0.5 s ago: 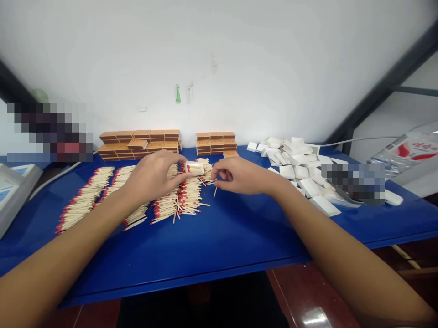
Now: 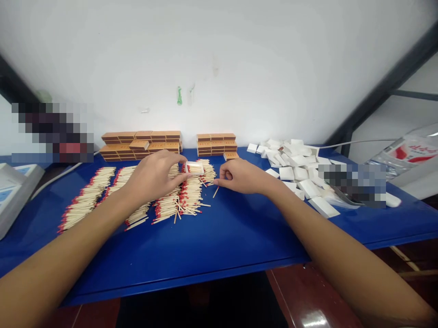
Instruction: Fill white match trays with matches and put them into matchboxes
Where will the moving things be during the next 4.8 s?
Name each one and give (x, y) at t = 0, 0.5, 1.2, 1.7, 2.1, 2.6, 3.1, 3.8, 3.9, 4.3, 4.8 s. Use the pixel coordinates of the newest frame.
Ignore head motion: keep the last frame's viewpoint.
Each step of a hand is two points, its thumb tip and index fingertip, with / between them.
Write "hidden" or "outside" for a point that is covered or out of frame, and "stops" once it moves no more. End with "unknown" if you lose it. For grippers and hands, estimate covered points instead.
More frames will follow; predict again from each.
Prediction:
white match tray: (195, 169) (196, 170) (196, 169) (195, 170) (195, 171) (196, 170) (196, 170) (202, 174) (203, 174) (198, 168) (195, 168)
red-tipped match: (216, 192) (212, 191) (211, 187) (209, 186) (209, 185) (209, 185) (209, 185) (201, 172) (201, 173) hidden hidden
left hand: (193, 174)/(187, 163) (192, 176)/(188, 165) (193, 175)/(188, 164) (192, 175)/(187, 164) (191, 175)/(187, 164) (191, 175)/(187, 164) (192, 175)/(187, 164) (200, 181)/(194, 168) (200, 181)/(195, 168) (195, 175)/(189, 164) (192, 173)/(187, 163)
right hand: (215, 183)/(228, 184) (218, 193)/(221, 195) (217, 188)/(220, 186) (217, 188)/(217, 190) (217, 188)/(219, 190) (215, 186)/(215, 187) (216, 186)/(215, 186) (208, 174)/(210, 176) (207, 174)/(209, 177) (212, 174)/(215, 177) (215, 185)/(221, 186)

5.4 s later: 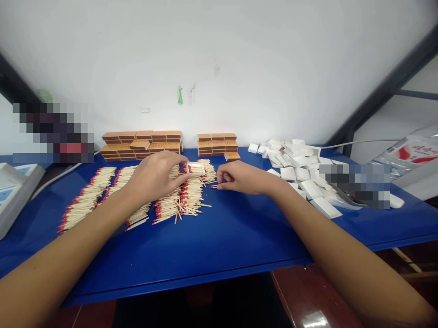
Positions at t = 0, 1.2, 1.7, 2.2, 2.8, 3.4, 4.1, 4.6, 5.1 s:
white match tray: (196, 169) (200, 171) (196, 170) (196, 170) (196, 169) (196, 169) (196, 169) (196, 171) (203, 175)
red-tipped match: (216, 186) (202, 168) hidden hidden hidden hidden hidden hidden hidden
red-tipped match: hidden hidden hidden (210, 185) (211, 186) (209, 187) (209, 187) (209, 182) (202, 174)
left hand: (193, 174)/(188, 164) (197, 178)/(191, 166) (192, 174)/(187, 164) (193, 175)/(188, 164) (194, 175)/(187, 164) (193, 175)/(187, 164) (192, 174)/(188, 163) (193, 177)/(188, 166) (200, 182)/(195, 169)
right hand: (219, 187)/(222, 186) (213, 169)/(214, 171) (216, 185)/(219, 186) (216, 182)/(216, 185) (216, 181)/(217, 184) (214, 186)/(222, 188) (215, 187)/(220, 187) (215, 178)/(218, 180) (208, 176)/(211, 178)

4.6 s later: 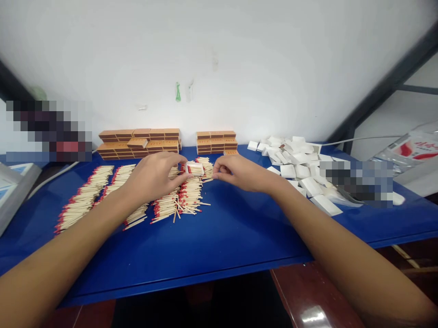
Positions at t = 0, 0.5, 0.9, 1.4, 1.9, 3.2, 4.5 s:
red-tipped match: (208, 180) (201, 172) hidden hidden hidden hidden hidden
red-tipped match: hidden hidden hidden hidden (208, 183) (207, 179) (203, 169)
right hand: (214, 176)/(217, 178) (207, 174)/(209, 176) (211, 167)/(214, 170) (212, 181)/(217, 184) (214, 182)/(218, 183) (213, 179)/(216, 180) (211, 167)/(214, 170)

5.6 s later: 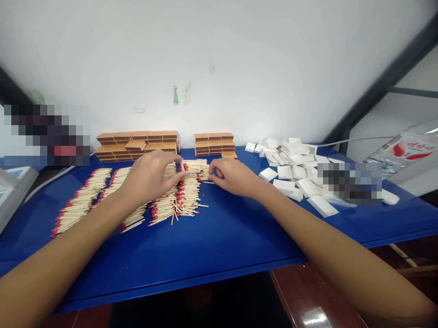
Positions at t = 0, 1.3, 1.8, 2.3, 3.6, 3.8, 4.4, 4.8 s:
white match tray: (192, 167) (192, 168) (192, 168) (193, 171) (201, 172) stops
red-tipped match: (207, 181) (209, 183) (208, 184) (206, 181) (201, 168) hidden hidden hidden
left hand: (188, 172)/(182, 163) (189, 174)/(182, 162) (189, 175)/(183, 163) (190, 177)/(185, 166) (198, 180)/(192, 171) stops
right hand: (212, 177)/(213, 177) (216, 182)/(220, 184) (211, 185)/(219, 185) (210, 177)/(215, 180) (207, 168)/(213, 172) (206, 169)/(211, 174) (204, 168)/(205, 170) (203, 162)/(206, 167)

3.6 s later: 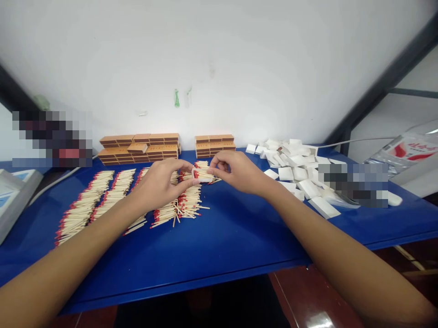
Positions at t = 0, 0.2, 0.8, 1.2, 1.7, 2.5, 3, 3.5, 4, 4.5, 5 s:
white match tray: (203, 175) (203, 177) (203, 174) (203, 175) (202, 176) (204, 179) (205, 179) (194, 168) (195, 170) stops
left hand: (199, 183)/(194, 174) (201, 184)/(194, 174) (201, 181)/(194, 173) (201, 183)/(194, 173) (200, 182)/(193, 173) (203, 185)/(196, 176) (203, 185)/(197, 177) (191, 172)/(185, 167) (192, 175)/(187, 168) stops
right hand: (208, 171)/(214, 174) (207, 172)/(213, 176) (205, 171)/(206, 173) (204, 165)/(208, 169) (206, 177)/(211, 182) (206, 177)/(210, 180) (206, 174)/(210, 176) (220, 180)/(219, 179) (225, 187)/(227, 186) (225, 179)/(225, 181) (221, 186)/(223, 187)

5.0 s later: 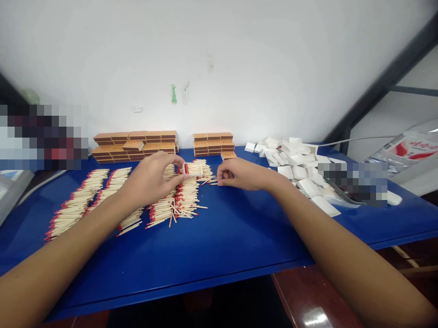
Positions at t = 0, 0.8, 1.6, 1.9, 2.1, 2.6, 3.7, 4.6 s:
white match tray: (193, 170) (194, 170) (196, 172) (194, 172) (194, 171) (194, 173) (201, 177) (195, 171)
red-tipped match: (214, 184) (214, 184) (214, 184) (214, 184) (214, 184) (208, 189) (200, 174) hidden
left hand: (189, 175)/(185, 167) (191, 175)/(186, 166) (193, 179)/(187, 169) (192, 178)/(186, 168) (191, 178)/(185, 168) (192, 179)/(185, 168) (198, 184)/(191, 173) (192, 178)/(186, 168)
right hand: (220, 184)/(222, 185) (223, 184)/(224, 184) (215, 177)/(218, 180) (216, 184)/(220, 185) (221, 188)/(222, 190) (212, 191)/(219, 193) (204, 176)/(208, 178) (219, 181)/(220, 183)

